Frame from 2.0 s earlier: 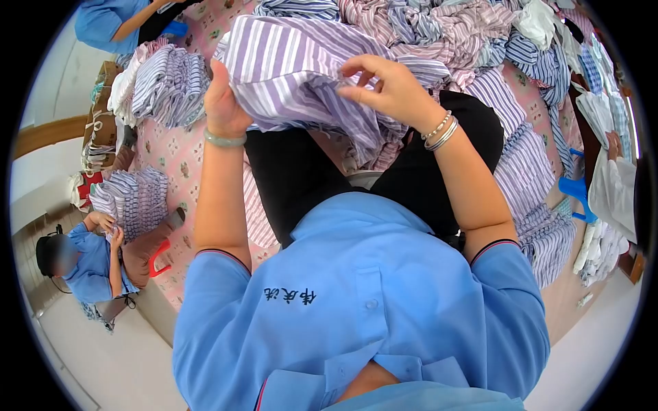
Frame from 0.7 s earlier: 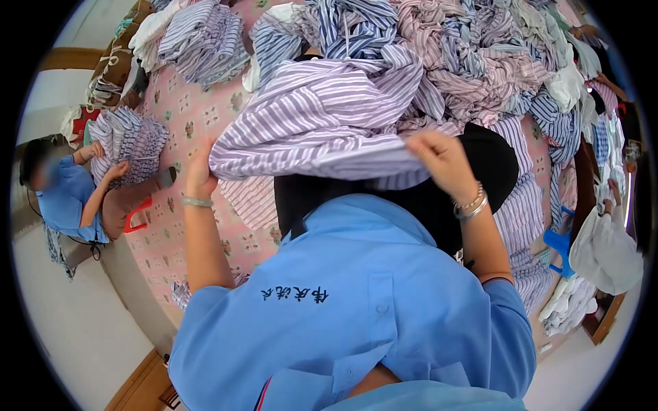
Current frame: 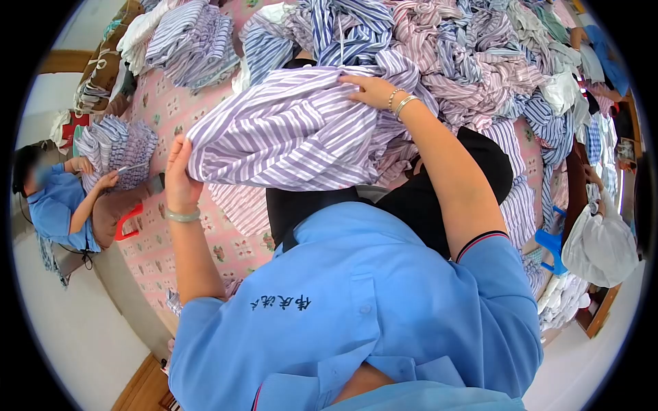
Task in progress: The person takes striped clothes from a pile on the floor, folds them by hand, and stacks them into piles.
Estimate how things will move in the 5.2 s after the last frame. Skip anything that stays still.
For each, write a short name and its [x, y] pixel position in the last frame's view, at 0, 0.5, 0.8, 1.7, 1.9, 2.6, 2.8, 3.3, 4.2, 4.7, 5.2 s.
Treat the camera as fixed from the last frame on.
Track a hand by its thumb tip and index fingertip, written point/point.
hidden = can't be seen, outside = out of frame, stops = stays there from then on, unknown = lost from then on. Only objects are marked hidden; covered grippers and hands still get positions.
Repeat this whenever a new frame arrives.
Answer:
purple and white striped shirt: [293, 128] [326, 86] [309, 110] [384, 89] [402, 85] [389, 125] [398, 125] [412, 121] [530, 170] [500, 97] [534, 170]
left hand: [185, 143]/[191, 138] [173, 65]/[182, 64] [163, 32]/[167, 34] unknown
right hand: [348, 97]/[343, 88] [456, 83]/[460, 80] [409, 171]/[402, 165] unknown

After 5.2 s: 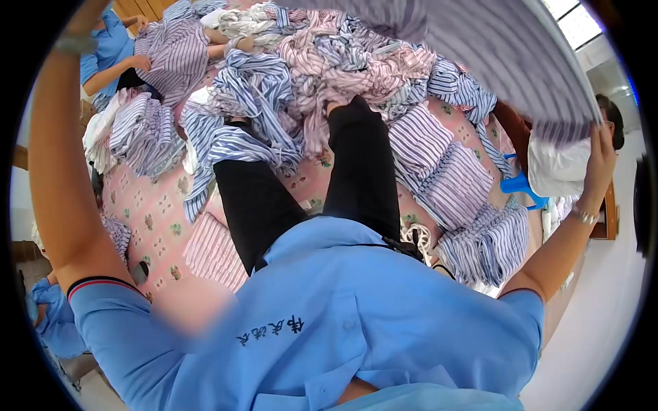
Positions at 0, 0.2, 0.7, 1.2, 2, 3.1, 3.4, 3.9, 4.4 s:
purple and white striped shirt: [365, 78] [380, 87] [431, 28] [302, 152] [268, 137] [273, 152] [272, 146] stops

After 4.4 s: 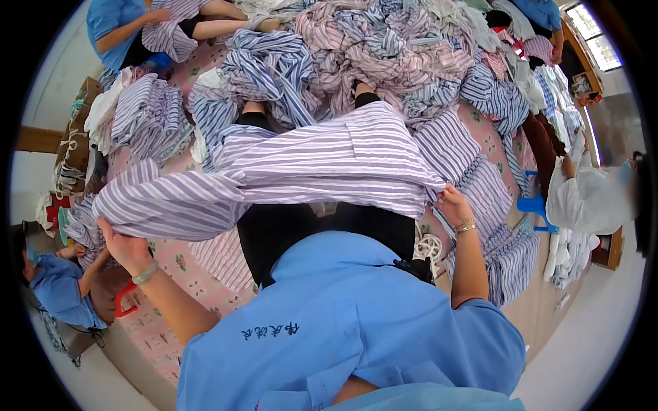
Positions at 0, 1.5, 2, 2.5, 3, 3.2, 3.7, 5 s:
purple and white striped shirt: [293, 170] [320, 159] [322, 164] [308, 188] [281, 74] [300, 158] [296, 186] [319, 168]
left hand: [99, 219]/[109, 199] [88, 212]/[101, 195] [85, 216]/[96, 198] [60, 145]/[70, 134] [58, 200]/[67, 178] [134, 240]/[141, 220] [118, 303]/[113, 264] [215, 163]/[237, 163]
right hand: [449, 187]/[446, 185] [428, 200]/[425, 186] [458, 195]/[454, 185] [520, 131]/[515, 130] [494, 137]/[489, 132] [459, 174]/[454, 172] [466, 196]/[462, 197] [356, 155]/[358, 130]

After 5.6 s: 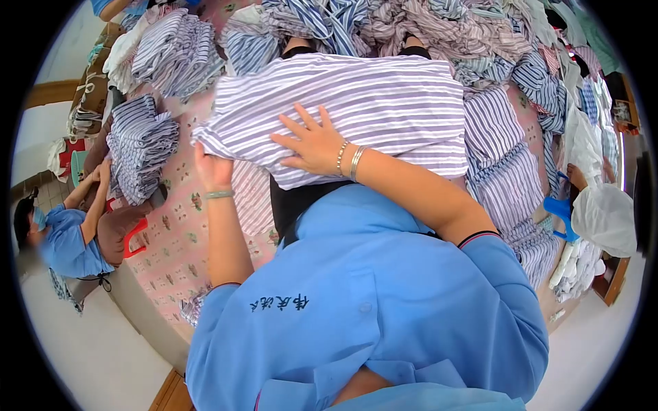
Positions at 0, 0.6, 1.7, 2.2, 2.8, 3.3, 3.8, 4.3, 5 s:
purple and white striped shirt: [339, 115] [369, 115] [444, 113] [451, 122] [564, 280] [538, 259] stops
blue and white striped drawstring pants: [319, 21] [319, 21] [319, 21] [319, 21] [319, 21] [319, 21] [319, 21] [329, 33] [367, 83]
light blue striped garment with white cord: [250, 49] [250, 49] [250, 49] [250, 49] [250, 49] [250, 49] [250, 49] [267, 85] [287, 60]
left hand: [194, 137]/[205, 118] [310, 113]/[310, 90] [441, 148]/[452, 123] [362, 111]/[363, 85] [328, 102]/[326, 88] [327, 98]/[326, 80] [279, 97]/[247, 87] [273, 98]/[256, 81] [371, 112]/[374, 96]

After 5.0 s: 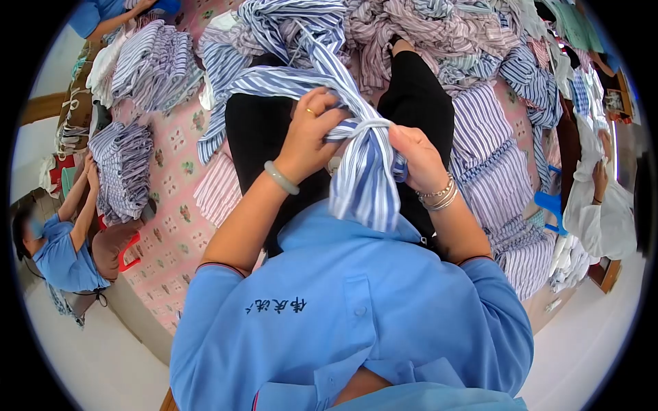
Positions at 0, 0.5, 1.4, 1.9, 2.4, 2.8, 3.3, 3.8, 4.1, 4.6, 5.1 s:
blue and white striped drawstring pants: [344, 92] [342, 87] [359, 51] [315, 73] [331, 65] [322, 69] [274, 72] [329, 88] [394, 97] [390, 137] [378, 150]
light blue striped garment with white cord: [252, 84] [246, 90] [228, 81] stops
left hand: [344, 131]/[346, 114] [334, 109]/[342, 100] [287, 74]/[295, 72] [301, 58]/[318, 48] [356, 103]/[360, 87] [338, 99]/[343, 85] [234, 84]/[280, 61] [344, 197]/[342, 187] [373, 209]/[377, 203] [365, 94]/[383, 88] [293, 68]/[338, 67]
right hand: [387, 126]/[363, 132] [373, 134]/[371, 127] [422, 112]/[438, 76] [387, 149]/[373, 142] [393, 117]/[385, 99] [359, 119]/[356, 115] [361, 113]/[366, 114] [353, 59]/[347, 75] [392, 59]/[380, 57] [428, 216]/[416, 195] [415, 157]/[403, 141]

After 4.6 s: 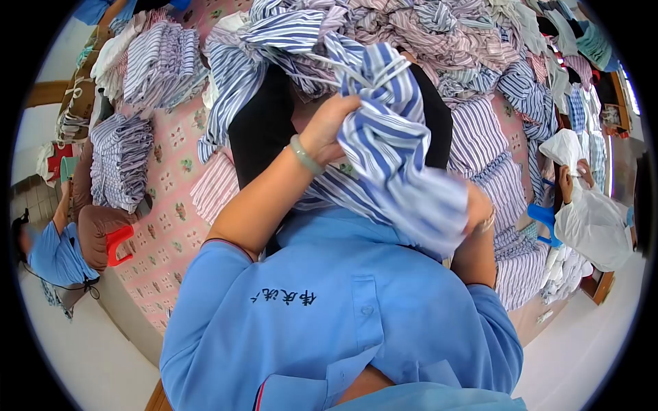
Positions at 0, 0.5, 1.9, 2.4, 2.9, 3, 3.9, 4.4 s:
blue and white striped drawstring pants: [391, 144] [378, 158] [348, 132] [334, 118] [351, 133] [351, 137] [351, 145] [333, 133]
left hand: [370, 100]/[387, 96] [305, 71]/[345, 73] [326, 70]/[333, 59] [321, 78]/[323, 61] [324, 140]/[320, 118] [339, 123]/[337, 95] [335, 127]/[338, 115] [285, 92]/[296, 81]
right hand: [425, 219]/[413, 199] [414, 163]/[403, 148] [381, 65]/[387, 32] [357, 99]/[356, 107] [401, 83]/[392, 88] [392, 86]/[384, 92] [455, 112]/[444, 118] [551, 143]/[545, 142]

